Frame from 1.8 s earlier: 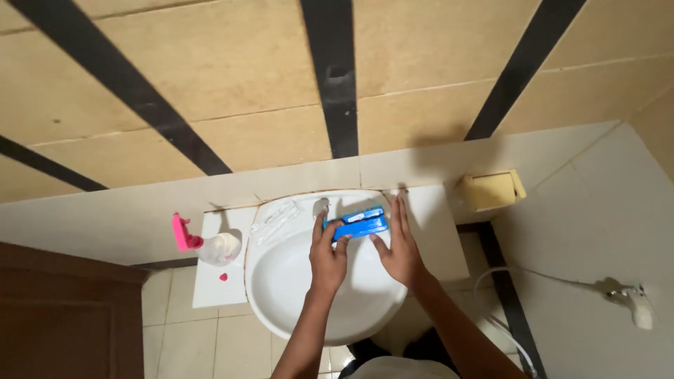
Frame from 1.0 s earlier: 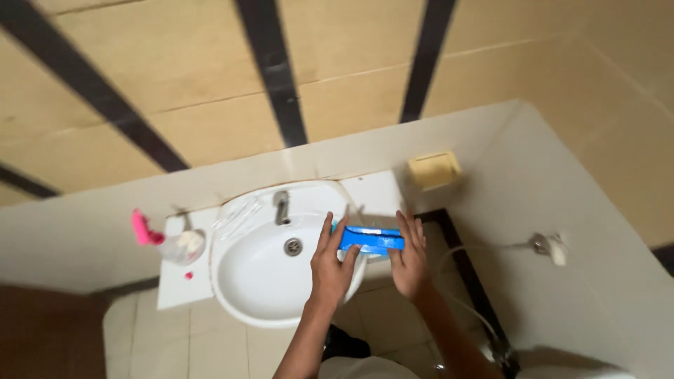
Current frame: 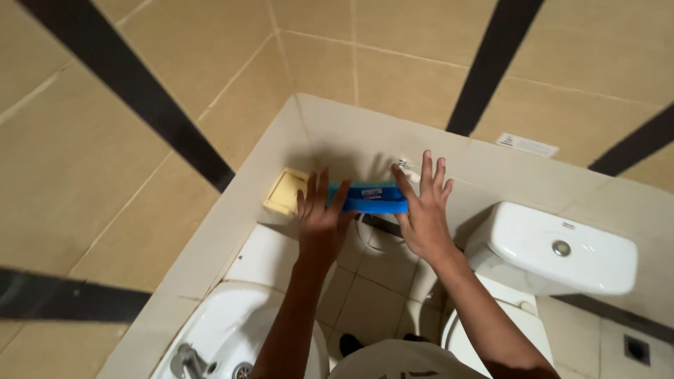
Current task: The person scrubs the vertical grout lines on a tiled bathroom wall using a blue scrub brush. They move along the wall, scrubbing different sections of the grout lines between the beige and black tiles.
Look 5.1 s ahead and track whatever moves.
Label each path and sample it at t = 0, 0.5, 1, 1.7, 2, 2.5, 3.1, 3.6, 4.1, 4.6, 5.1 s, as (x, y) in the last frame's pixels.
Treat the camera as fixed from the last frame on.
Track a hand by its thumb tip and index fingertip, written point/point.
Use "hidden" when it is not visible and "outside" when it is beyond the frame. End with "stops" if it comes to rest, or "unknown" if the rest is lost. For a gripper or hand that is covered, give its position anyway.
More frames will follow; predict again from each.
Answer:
blue scrub brush: (371, 198) (440, 161) (528, 108) (539, 98) (529, 88) (577, 100) (599, 110) (567, 88) (596, 101) (543, 87) (571, 88)
left hand: (358, 211)/(347, 180) (420, 173)/(425, 141) (502, 122)/(518, 85) (508, 117)/(530, 78) (498, 96)/(515, 60) (546, 107)/(574, 70) (566, 108)/(601, 77) (538, 98)/(566, 58) (564, 101)/(600, 70) (515, 91)/(538, 56) (538, 94)/(572, 56)
right hand: (398, 207)/(393, 167) (467, 175)/(471, 134) (553, 129)/(560, 90) (556, 106)/(582, 78) (547, 94)/(586, 64) (602, 104)/(648, 78) (617, 114)/(671, 91) (587, 96)/(631, 60) (609, 108)/(668, 80) (557, 92)/(598, 56) (584, 95)/(631, 58)

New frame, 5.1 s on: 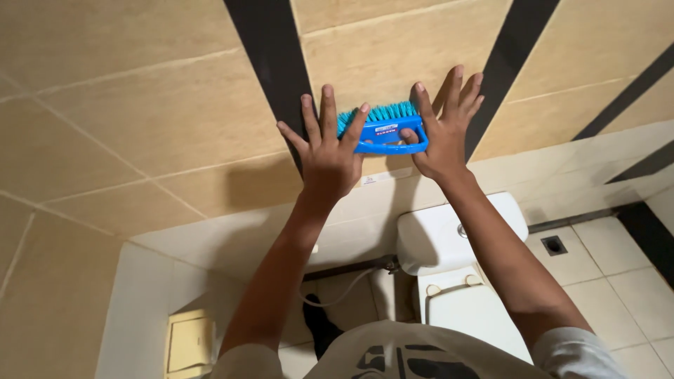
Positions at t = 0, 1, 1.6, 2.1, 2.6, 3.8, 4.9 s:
blue scrub brush: (384, 130) (361, 131) (388, 134) (348, 140) (344, 142) (350, 156) (363, 161)
left hand: (363, 144)/(367, 107) (363, 149)/(341, 109) (392, 158)/(369, 107) (355, 162)/(336, 127) (352, 165)/(341, 136) (354, 178)/(353, 161) (364, 180)/(367, 166)
right hand: (399, 130)/(414, 84) (374, 159)/(387, 101) (401, 137)/(410, 93) (363, 142)/(353, 122) (359, 148)/(353, 136) (370, 179)/(363, 167) (389, 183)/(375, 174)

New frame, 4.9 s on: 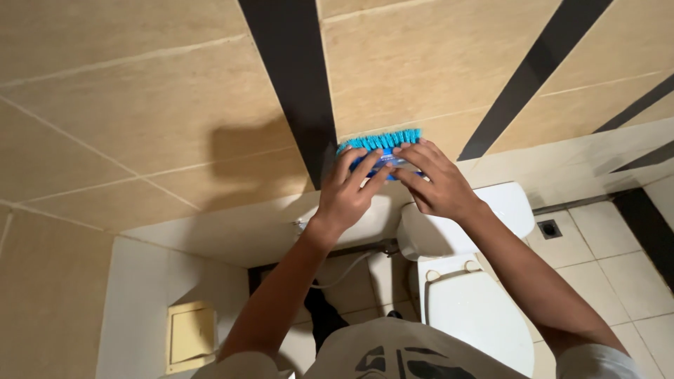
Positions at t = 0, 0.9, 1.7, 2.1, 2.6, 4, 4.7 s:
blue scrub brush: (383, 156) (387, 166) (378, 173) (376, 174) (393, 173) (334, 186) (379, 180)
left hand: (384, 177)/(388, 163) (375, 189)/(386, 179) (364, 196)/(373, 186) (365, 196)/(373, 188) (382, 196)/(392, 184) (324, 209)/(333, 198) (366, 204)/(376, 192)
right hand: (409, 179)/(396, 171) (407, 190)/(399, 182) (399, 198)/(384, 190) (398, 199)/(383, 189) (417, 198)/(402, 188) (359, 210)/(342, 201) (400, 200)/(387, 193)

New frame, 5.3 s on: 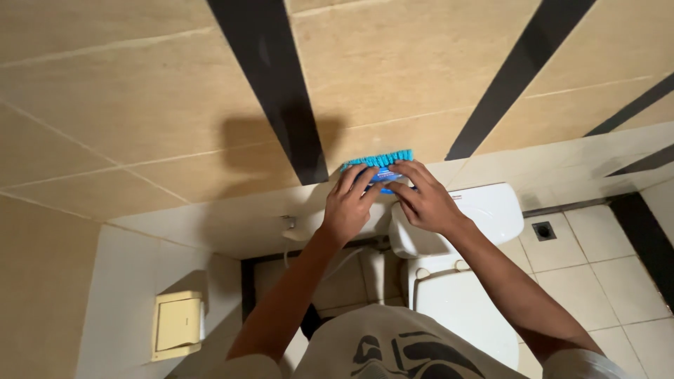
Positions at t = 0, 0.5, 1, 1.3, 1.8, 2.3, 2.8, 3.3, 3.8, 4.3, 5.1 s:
blue scrub brush: (382, 172) (320, 184) (282, 185) (274, 174) (277, 162) (314, 155) (380, 142) (357, 150) (283, 160) (270, 162) (283, 166)
left hand: (368, 195)/(379, 183) (310, 205)/(317, 194) (272, 208)/(279, 195) (263, 197)/(267, 186) (268, 187)/(271, 173) (301, 182)/(310, 169) (368, 168)/(376, 156) (340, 174)/(352, 162) (274, 187)/(274, 177) (266, 194)/(259, 181) (286, 197)/(265, 167)
right hand: (401, 193)/(389, 184) (338, 206)/(326, 197) (303, 207)/(286, 198) (300, 199)/(280, 188) (302, 188)/(284, 177) (336, 182)/(322, 169) (401, 169)/(389, 158) (376, 178)/(366, 164) (307, 187)/(284, 181) (283, 187)/(286, 157) (291, 194)/(296, 161)

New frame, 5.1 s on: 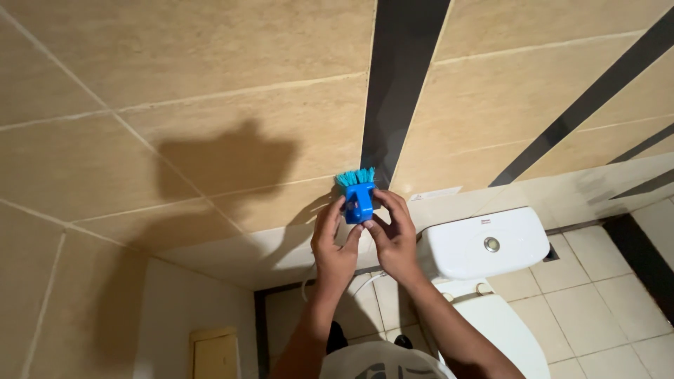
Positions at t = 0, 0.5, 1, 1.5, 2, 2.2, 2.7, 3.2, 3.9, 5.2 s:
blue scrub brush: (358, 196) (363, 180) (366, 186) (359, 204) (357, 193) (356, 184) (351, 195) (347, 208) (349, 184) (346, 206)
left hand: (359, 226)/(342, 198) (365, 214)/(346, 177) (366, 219)/(351, 184) (359, 233)/(345, 202) (359, 225)/(342, 189) (356, 216)/(338, 180) (351, 225)/(335, 190) (347, 236)/(333, 203) (353, 214)/(332, 178) (349, 234)/(330, 200)
right hand: (365, 223)/(374, 191) (372, 208)/(385, 168) (373, 211)/(382, 178) (365, 228)/(370, 197) (364, 219)/(372, 185) (363, 211)/(372, 176) (357, 220)/(365, 186) (352, 231)/(358, 200) (357, 209)/(364, 174) (354, 228)/(358, 198)

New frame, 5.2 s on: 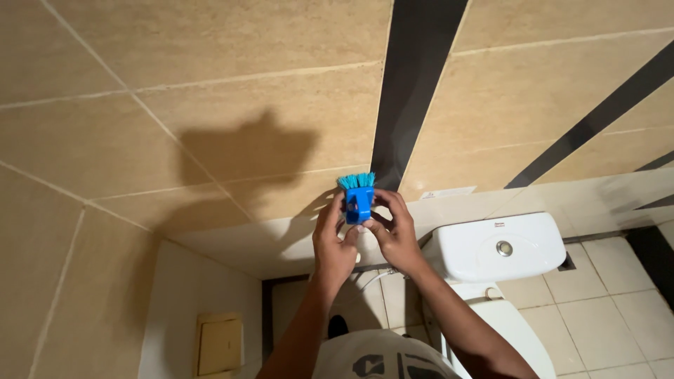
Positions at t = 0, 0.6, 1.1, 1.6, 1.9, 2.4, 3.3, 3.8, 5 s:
blue scrub brush: (358, 199) (363, 172) (367, 196) (374, 203) (382, 189) (386, 193) (386, 189) (384, 185) (419, 226)
left hand: (359, 228)/(342, 192) (362, 205)/(345, 166) (370, 225)/(349, 188) (373, 229)/(359, 195) (382, 218)/(366, 181) (384, 222)/(369, 185) (384, 217)/(372, 181) (384, 213)/(368, 179) (411, 251)/(408, 215)
right hand: (365, 222)/(370, 192) (367, 197)/(379, 162) (373, 220)/(380, 189) (379, 224)/(386, 195) (388, 212)/(397, 180) (391, 215)/(399, 186) (391, 211)/(399, 180) (391, 207)/(398, 175) (419, 247)/(434, 223)

